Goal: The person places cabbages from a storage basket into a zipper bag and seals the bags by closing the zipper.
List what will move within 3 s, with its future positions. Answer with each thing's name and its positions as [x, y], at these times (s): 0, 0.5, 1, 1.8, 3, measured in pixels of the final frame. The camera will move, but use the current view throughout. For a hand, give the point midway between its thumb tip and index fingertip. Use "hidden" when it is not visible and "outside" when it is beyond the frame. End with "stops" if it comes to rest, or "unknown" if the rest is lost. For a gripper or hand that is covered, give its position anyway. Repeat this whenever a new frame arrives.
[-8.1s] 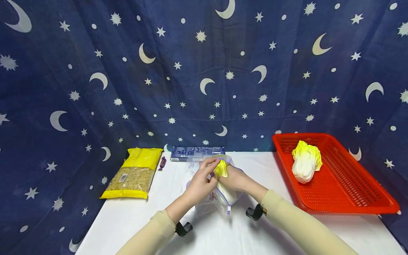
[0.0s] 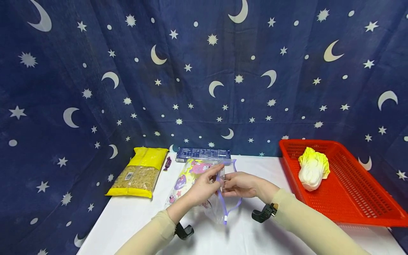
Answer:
left hand: [225, 174] [221, 173] [221, 174] [219, 178] [218, 181]
right hand: [222, 186] [236, 180] [251, 170] [287, 160] [319, 160]

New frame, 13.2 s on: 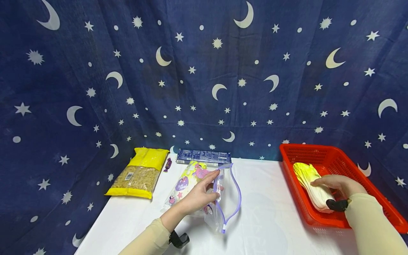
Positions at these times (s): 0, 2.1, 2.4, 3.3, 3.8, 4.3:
yellow-white napa cabbage: [314, 187] [317, 157] [311, 154] [284, 153] [271, 157] [265, 160]
right hand: [320, 186] [325, 158] [316, 154] [292, 152] [279, 155] [271, 158]

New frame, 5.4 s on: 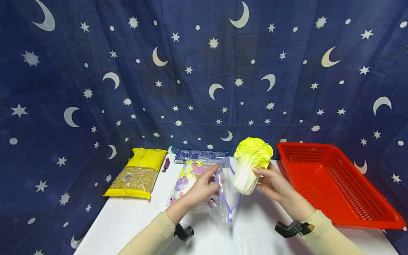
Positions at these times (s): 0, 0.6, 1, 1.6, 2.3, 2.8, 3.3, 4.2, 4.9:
yellow-white napa cabbage: [251, 165] [243, 168] [239, 172] [239, 174] [238, 175] [240, 176] [235, 180] [230, 184] [226, 186]
right hand: [257, 164] [250, 168] [246, 172] [245, 174] [244, 176] [244, 178] [241, 182] [235, 185] [229, 188]

